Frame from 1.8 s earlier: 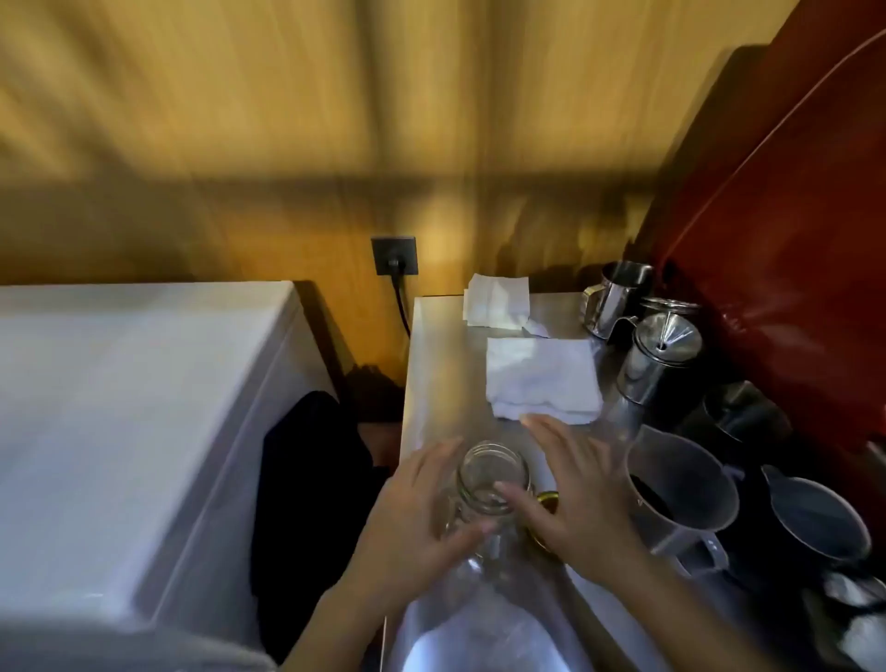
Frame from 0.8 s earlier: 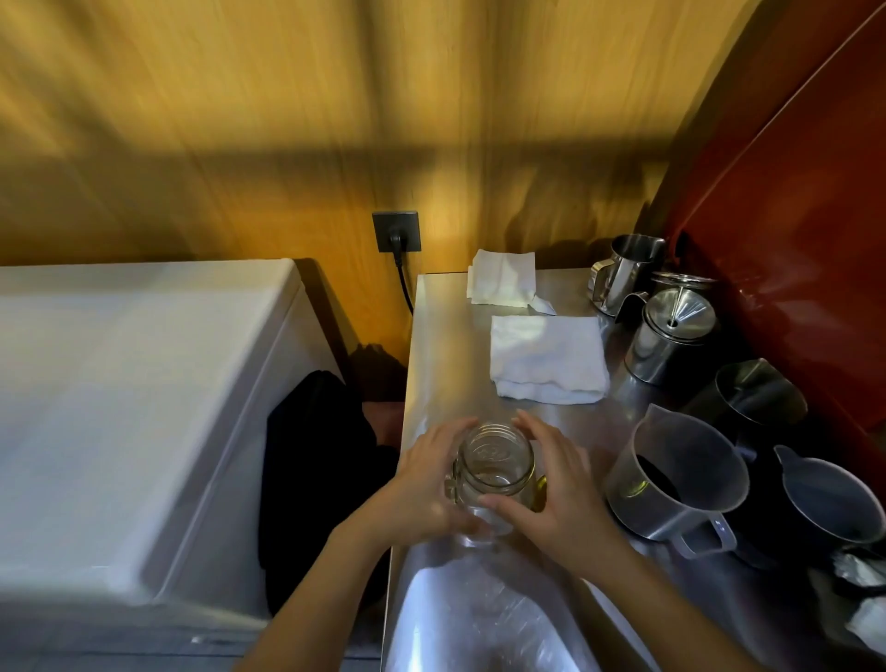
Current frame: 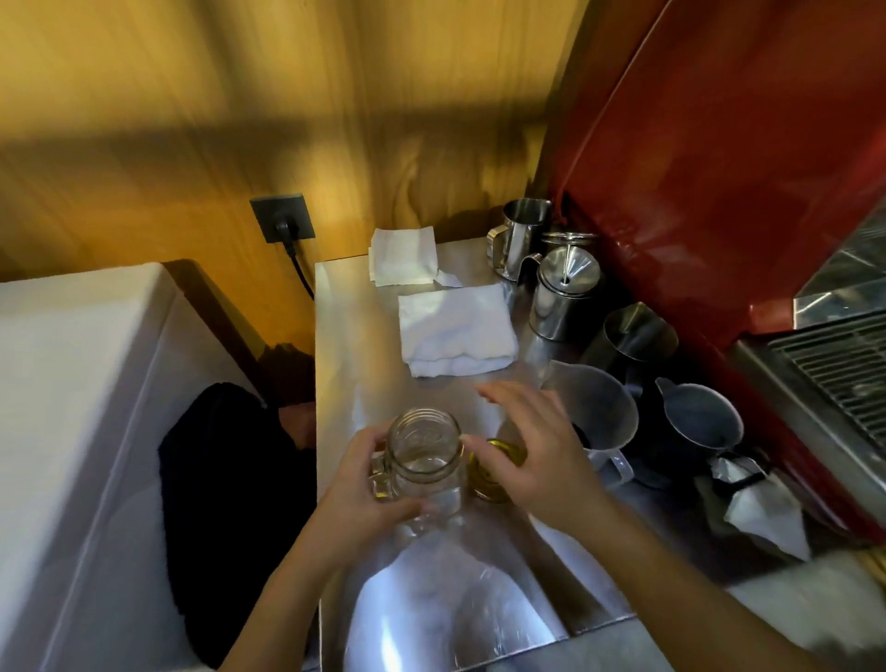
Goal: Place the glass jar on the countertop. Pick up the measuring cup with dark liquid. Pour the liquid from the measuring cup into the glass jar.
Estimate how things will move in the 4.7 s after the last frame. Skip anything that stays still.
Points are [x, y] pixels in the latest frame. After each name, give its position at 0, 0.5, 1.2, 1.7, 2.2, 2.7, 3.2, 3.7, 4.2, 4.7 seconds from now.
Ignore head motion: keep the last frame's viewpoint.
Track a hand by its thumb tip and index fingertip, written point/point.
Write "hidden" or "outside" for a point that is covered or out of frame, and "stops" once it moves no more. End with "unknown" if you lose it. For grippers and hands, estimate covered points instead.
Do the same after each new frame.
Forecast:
glass jar with handle: [425, 460] [437, 466] [407, 480] stops
clear plastic measuring cup: [587, 417] [587, 417] [537, 413] [535, 413] [542, 405] [534, 378] [477, 381] [466, 378] [450, 397] [423, 406]
left hand: [438, 509]/[408, 436] [450, 515]/[422, 433] [425, 533]/[391, 451] [433, 532]/[390, 455] [428, 530]/[386, 450] [422, 526]/[381, 447] [428, 521]/[378, 445] [430, 518]/[378, 443] stops
right hand: [463, 431]/[472, 384] [561, 432]/[603, 376] [520, 437]/[564, 358] [554, 447]/[568, 446] [584, 405]/[576, 418] [583, 353]/[580, 342] [501, 325]/[496, 317] [479, 344]/[473, 319] [452, 376]/[445, 359] [397, 383]/[413, 374]

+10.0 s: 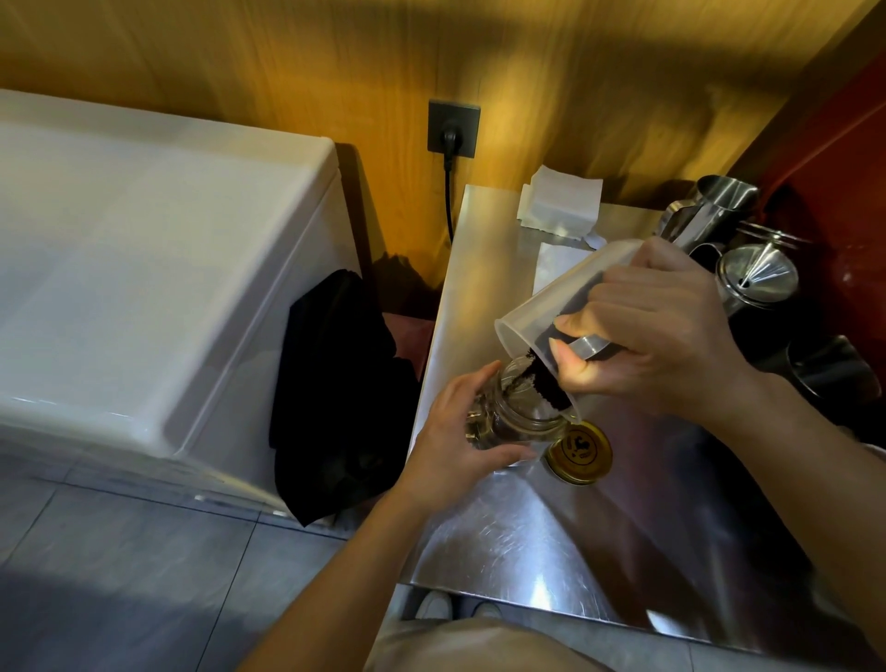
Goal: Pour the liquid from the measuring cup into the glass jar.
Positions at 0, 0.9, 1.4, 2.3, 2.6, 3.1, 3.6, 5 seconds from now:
right hand: [553, 310]/[583, 325] [555, 314]/[583, 331] [552, 307]/[582, 320] [539, 317]/[571, 327] [542, 318]/[571, 328] [542, 321]/[573, 328] [542, 317]/[574, 329] [527, 336]/[557, 340]

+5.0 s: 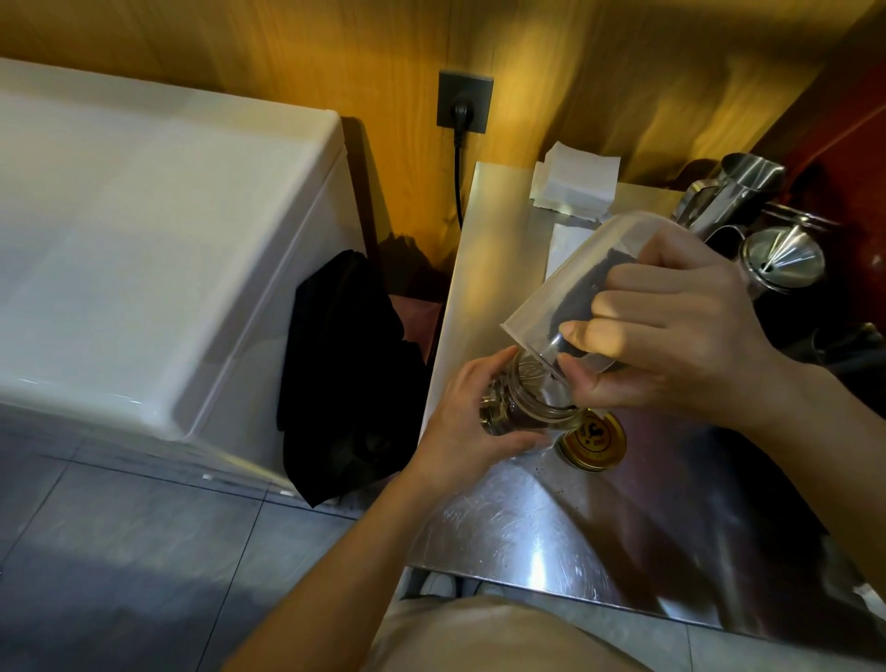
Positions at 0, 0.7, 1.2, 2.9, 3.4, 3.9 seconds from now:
clear plastic measuring cup: [597, 301] [599, 301] [598, 298] [602, 309] [607, 317] [609, 326]
right hand: [552, 322]/[583, 326] [555, 325]/[582, 327] [560, 318]/[589, 323] [564, 349]/[589, 349] [571, 364]/[582, 357] [568, 384]/[584, 375]

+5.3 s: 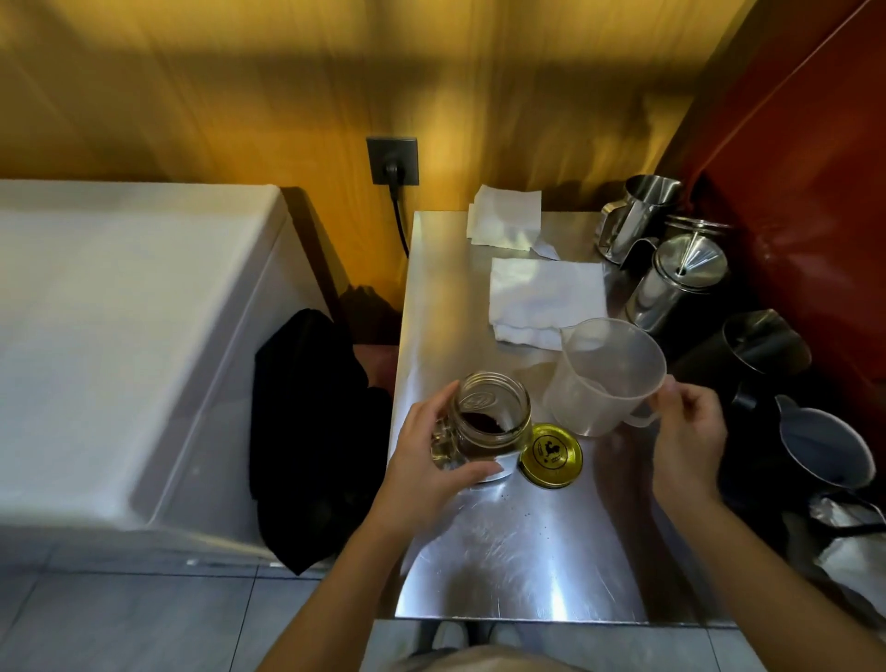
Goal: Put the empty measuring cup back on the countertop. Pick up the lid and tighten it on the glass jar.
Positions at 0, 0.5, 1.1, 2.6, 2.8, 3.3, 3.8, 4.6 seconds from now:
glass jar with handle: [487, 424] [486, 427] [486, 430] [482, 447] stops
gold metal jar lid: [550, 456] [550, 456] [547, 453] [490, 411] [489, 414] [485, 413] [487, 419] [488, 421]
right hand: [670, 377]/[662, 385] [639, 425]/[657, 403] [520, 478]/[546, 429] [493, 448]/[446, 388] [506, 445]/[436, 392] [470, 452]/[459, 379] [504, 449]/[433, 398] [474, 459]/[439, 389]

